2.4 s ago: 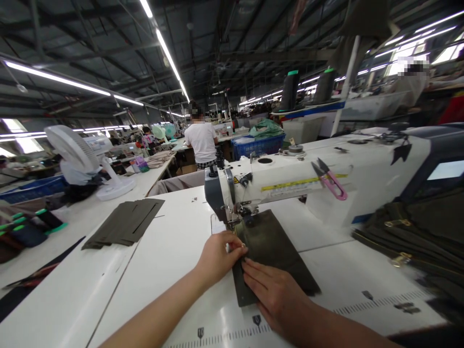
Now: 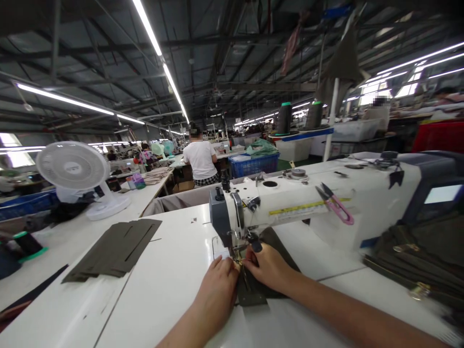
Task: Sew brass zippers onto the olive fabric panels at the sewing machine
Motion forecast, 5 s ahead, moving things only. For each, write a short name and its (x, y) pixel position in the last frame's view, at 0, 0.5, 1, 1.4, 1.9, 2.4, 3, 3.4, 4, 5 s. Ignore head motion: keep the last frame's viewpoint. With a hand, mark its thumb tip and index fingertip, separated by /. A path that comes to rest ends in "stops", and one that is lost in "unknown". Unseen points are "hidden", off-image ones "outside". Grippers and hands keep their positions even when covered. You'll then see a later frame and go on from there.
olive fabric panel with brass zipper: (262, 265) (265, 266) (272, 264) (270, 257) (261, 249) (268, 251) (266, 248) (264, 247) (264, 246) (289, 283)
left hand: (233, 284)/(244, 274) (237, 282)/(250, 272) (236, 285)/(248, 276) (240, 271)/(246, 270) (239, 277)/(238, 274) (237, 273)/(242, 274) (237, 275)/(243, 275) (237, 268)/(240, 270) (237, 264)/(238, 269) (265, 303)/(269, 296)

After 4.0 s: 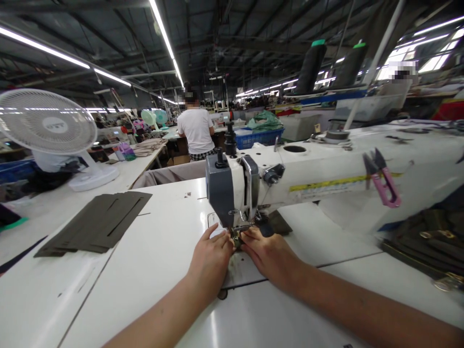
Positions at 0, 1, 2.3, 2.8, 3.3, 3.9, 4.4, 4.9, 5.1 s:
olive fabric panel with brass zipper: (267, 225) (299, 269) (290, 270) (296, 269) (294, 277) (294, 268) (293, 265) (291, 260) (290, 257)
left hand: (234, 244)/(235, 248) (267, 291)/(272, 282) outside/(332, 293) (346, 334)/(335, 278) (228, 253)/(235, 248) (230, 254)/(237, 250) (232, 254)/(238, 250) (234, 247)/(235, 248) (233, 246)/(235, 247)
right hand: (246, 243)/(239, 241) outside unknown

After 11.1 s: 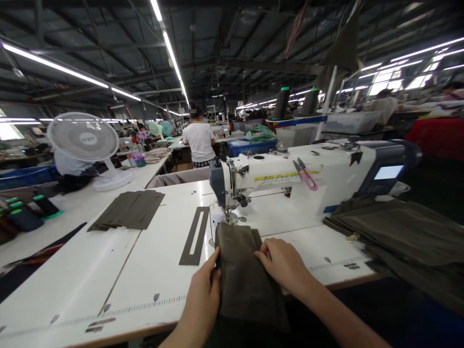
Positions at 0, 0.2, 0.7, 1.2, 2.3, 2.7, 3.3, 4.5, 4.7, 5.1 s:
olive fabric panel with brass zipper: (245, 273) (244, 268) (249, 264) (255, 266) (261, 258) (259, 259) (263, 261) (268, 261) (269, 256) (266, 249)
slotted olive fabric strip: (195, 235) (195, 235) (195, 235) (195, 235) (195, 235) (195, 235) (211, 266) (241, 272) (241, 270) (231, 261)
left hand: (218, 269)/(219, 246) (219, 269)/(217, 246) (230, 300)/(219, 243) (240, 311)/(226, 240) (250, 302)/(231, 234) outside/(250, 309) (215, 305)/(214, 261) (226, 244)/(235, 240) (228, 244)/(234, 240) (226, 245)/(234, 236)
right hand: (259, 251)/(263, 258) (256, 244)/(257, 250) (265, 236)/(266, 238) (258, 224)/(257, 215) (237, 251)/(233, 230) (243, 250)/(236, 233) (238, 250)/(228, 234) (249, 249)/(235, 233) (245, 244)/(234, 228) (239, 243)/(232, 227)

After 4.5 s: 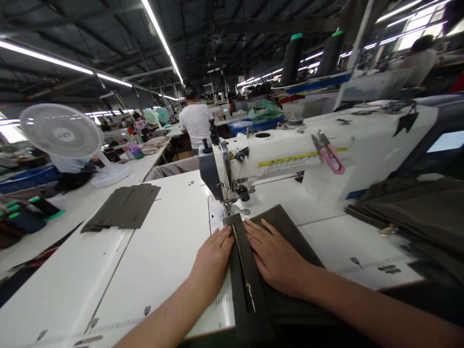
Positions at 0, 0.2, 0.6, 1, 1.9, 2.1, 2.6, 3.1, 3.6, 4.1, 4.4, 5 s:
olive fabric panel with brass zipper: (277, 266) (277, 260) (273, 249) (274, 249) (271, 248) (268, 238) (267, 234) (268, 235) (272, 239) (269, 238) (270, 238) (266, 229)
slotted olive fabric strip: (244, 273) (245, 269) (234, 259) (233, 258) (245, 258) (245, 249) (244, 248) (234, 249) (237, 250) (244, 253) (245, 252) (242, 242)
left hand: (225, 245)/(236, 239) (228, 245)/(235, 239) (225, 246)/(234, 235) (226, 247)/(236, 236) (230, 237)/(238, 229) (230, 230)/(237, 222) (230, 229)/(237, 222) (234, 230)/(239, 220) (231, 230)/(240, 220) (230, 230)/(237, 222) (230, 227)/(235, 222) (229, 222)/(234, 220)
right hand: (252, 251)/(235, 231) (248, 245)/(234, 226) (239, 245)/(231, 224) (242, 245)/(235, 222) (251, 243)/(234, 223) (250, 236)/(234, 219) (250, 236)/(234, 219) (239, 226)/(229, 209) (240, 231)/(236, 213) (243, 236)/(232, 217) (243, 234)/(232, 216) (240, 225)/(231, 212)

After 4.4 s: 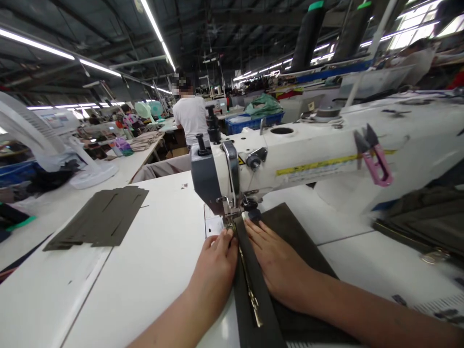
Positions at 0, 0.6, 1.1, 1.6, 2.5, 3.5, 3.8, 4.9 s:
olive fabric panel with brass zipper: (284, 267) (278, 253) (280, 260) (282, 258) (273, 235) (267, 220) (268, 212) (264, 221)
slotted olive fabric strip: (249, 278) (245, 266) (241, 264) (243, 260) (240, 243) (237, 228) (243, 211) (236, 221)
left hand: (232, 250)/(238, 242) (230, 242)/(237, 238) (229, 284)/(244, 269) (232, 285)/(246, 270) (230, 255)/(240, 245) (231, 239)/(232, 235) (240, 254)/(236, 251) (233, 255)/(243, 254)
right hand: (248, 258)/(234, 234) (245, 247)/(233, 228) (262, 324)/(246, 308) (261, 321)/(246, 310) (253, 279)/(242, 277) (235, 244)/(240, 237) (242, 227)/(244, 231) (240, 225)/(238, 223)

